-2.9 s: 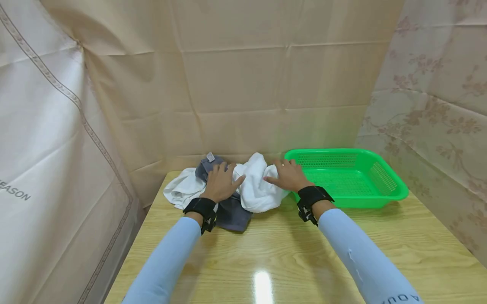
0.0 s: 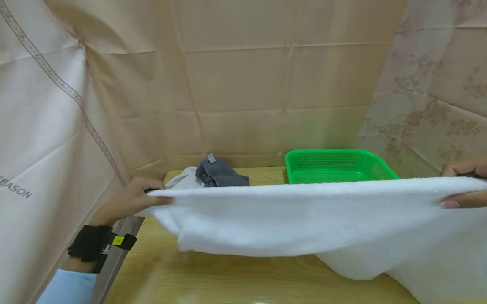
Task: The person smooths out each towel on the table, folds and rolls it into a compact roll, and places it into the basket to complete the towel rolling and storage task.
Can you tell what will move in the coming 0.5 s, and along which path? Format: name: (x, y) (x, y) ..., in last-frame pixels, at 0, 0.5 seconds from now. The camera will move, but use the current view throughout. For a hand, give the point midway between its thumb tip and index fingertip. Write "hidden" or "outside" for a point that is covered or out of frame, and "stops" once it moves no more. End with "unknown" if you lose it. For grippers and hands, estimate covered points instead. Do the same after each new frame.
large white towel: (304, 220) (287, 229)
left hand: (168, 203) (89, 195)

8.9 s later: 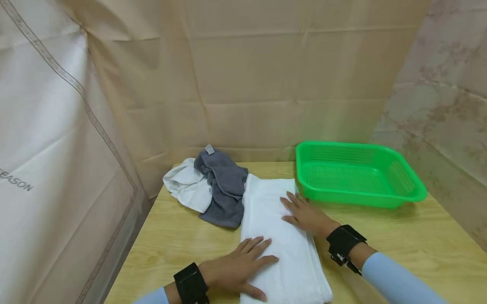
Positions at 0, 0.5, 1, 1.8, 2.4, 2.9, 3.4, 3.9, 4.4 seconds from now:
large white towel: (280, 239) (278, 239) (278, 239) (277, 235) (276, 234) (275, 230) (276, 226) stops
left hand: (272, 278) (254, 298) (254, 288) (250, 273) (251, 281) (252, 265) (253, 253) stops
right hand: (284, 209) (311, 299) (314, 291) (311, 277) (309, 286) (308, 272) (309, 256) (308, 256) (305, 263)

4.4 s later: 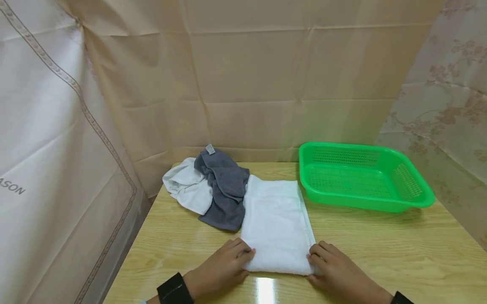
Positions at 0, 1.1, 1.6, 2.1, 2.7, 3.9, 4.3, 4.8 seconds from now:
left hand: (254, 260) (252, 249) (252, 248) (253, 245) (251, 249) (254, 244) (253, 253) (251, 244)
right hand: (307, 270) (306, 252) (308, 255) (308, 248) (301, 256) (307, 244) (304, 255) (308, 249)

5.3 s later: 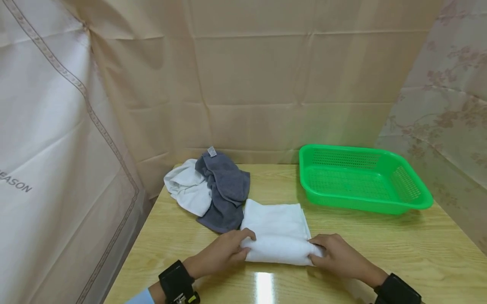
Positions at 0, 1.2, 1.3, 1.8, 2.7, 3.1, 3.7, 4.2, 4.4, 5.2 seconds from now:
large white towel: (278, 237) (276, 235) (276, 234) (276, 237) (277, 240) (276, 241) (276, 240) (279, 247) (281, 246) (276, 241)
right hand: (306, 250) (306, 248) (306, 250) (306, 243) (307, 239) (306, 248) (306, 248) (306, 248) (306, 245) (298, 244)

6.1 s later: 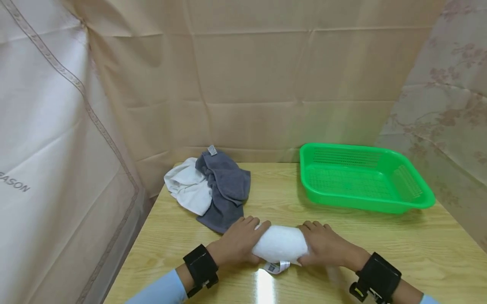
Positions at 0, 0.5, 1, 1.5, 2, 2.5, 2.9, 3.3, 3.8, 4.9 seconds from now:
large white towel: (280, 243) (276, 239) (276, 240) (275, 237) (275, 234) (312, 178) (318, 167) (311, 167) (307, 162) (317, 159)
left hand: (266, 242) (265, 239) (262, 239) (261, 238) (262, 232) (279, 198) (317, 196) (319, 202) stops
right hand: (294, 247) (287, 240) (287, 242) (287, 239) (289, 234) (325, 186) (334, 171) (327, 171) (324, 167) (332, 162)

